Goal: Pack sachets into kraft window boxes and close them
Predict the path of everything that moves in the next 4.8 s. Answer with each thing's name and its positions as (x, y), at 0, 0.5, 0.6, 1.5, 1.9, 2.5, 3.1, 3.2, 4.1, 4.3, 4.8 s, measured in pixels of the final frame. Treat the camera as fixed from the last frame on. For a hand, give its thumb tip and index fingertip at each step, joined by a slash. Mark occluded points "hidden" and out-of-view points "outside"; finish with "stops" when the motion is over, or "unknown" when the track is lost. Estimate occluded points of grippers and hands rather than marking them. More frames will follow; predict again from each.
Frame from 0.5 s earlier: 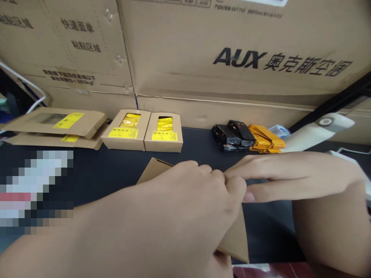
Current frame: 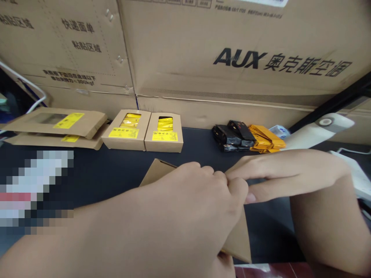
kraft window box filled with orange sachets: (198, 207) (196, 202) (195, 200) (194, 194) (189, 155) (209, 145) (209, 145) (210, 144) (203, 153) (203, 127) (212, 120)
left hand: (231, 246)/(226, 203) (232, 247)/(223, 206) (229, 245)/(223, 202) (222, 236)/(224, 196) (215, 172)/(199, 148) (192, 119)/(178, 118) (180, 134)/(169, 122) (178, 134)/(169, 123) (206, 113)/(197, 115) (187, 98)/(179, 106) (203, 118)/(194, 108)

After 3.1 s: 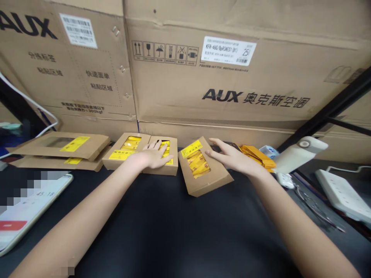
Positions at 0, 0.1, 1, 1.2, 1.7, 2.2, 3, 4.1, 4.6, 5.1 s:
kraft window box filled with orange sachets: (202, 166) (203, 165) (195, 175) (195, 151) (202, 144) (200, 152) (196, 158) (195, 155) stops
left hand: (175, 155)/(166, 144) (174, 155)/(166, 145) (196, 141)/(189, 141) (180, 127)/(174, 133) (195, 143)/(187, 133) (194, 153)/(183, 141) (201, 170)/(189, 147) (154, 128)/(150, 119) unknown
right hand: (206, 150)/(207, 139) (208, 150)/(209, 138) (230, 170)/(218, 150) (222, 158)/(217, 134) (211, 139)/(215, 128) (207, 146)/(207, 137) (200, 152)/(199, 145) (212, 141)/(210, 134) stops

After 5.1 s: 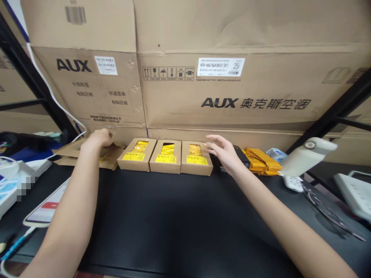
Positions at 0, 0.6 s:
empty kraft window box with yellow label: (90, 147) (160, 139)
left hand: (126, 139)/(115, 139) (166, 137)/(175, 123)
right hand: (206, 143)/(206, 138) (203, 138)/(194, 147)

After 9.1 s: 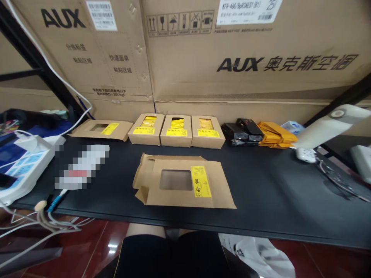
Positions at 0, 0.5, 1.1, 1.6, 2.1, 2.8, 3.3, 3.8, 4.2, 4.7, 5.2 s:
empty kraft window box with yellow label: (185, 182) (185, 182) (185, 182) (193, 174) (197, 162) (202, 136) (194, 166) (203, 178) (207, 179) (212, 184) (211, 185)

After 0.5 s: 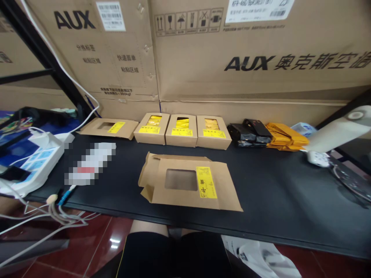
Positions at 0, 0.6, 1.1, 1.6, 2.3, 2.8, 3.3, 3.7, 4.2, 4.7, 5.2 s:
empty kraft window box with yellow label: (190, 182) (190, 182) (196, 175) (201, 163) (207, 137) (198, 167) (207, 179) (211, 180) (216, 186) (215, 187) (215, 190)

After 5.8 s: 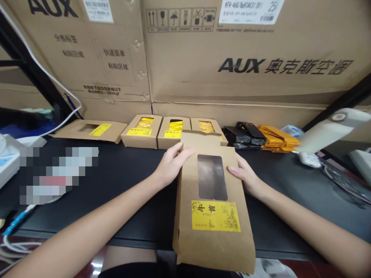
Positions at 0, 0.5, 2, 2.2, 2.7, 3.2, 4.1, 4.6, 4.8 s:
empty kraft window box with yellow label: (213, 198) (215, 202) (220, 204) (221, 202) (222, 203) (225, 205) (227, 206) (225, 203) (222, 203)
left hand: (195, 146)/(198, 150) (198, 149)/(197, 155) (194, 154)/(194, 160) (193, 155)/(193, 162) (194, 159)/(197, 153) (198, 157)/(192, 160) (202, 164)/(191, 162) (201, 164)/(199, 154) (199, 164)/(199, 154)
right hand: (228, 165)/(215, 146) (228, 166)/(215, 154) (219, 157)/(222, 157) (217, 159)/(226, 157) (218, 159)/(220, 153) (217, 159)/(214, 155) (219, 157)/(218, 159) (218, 156)/(219, 157) (216, 155)/(214, 152)

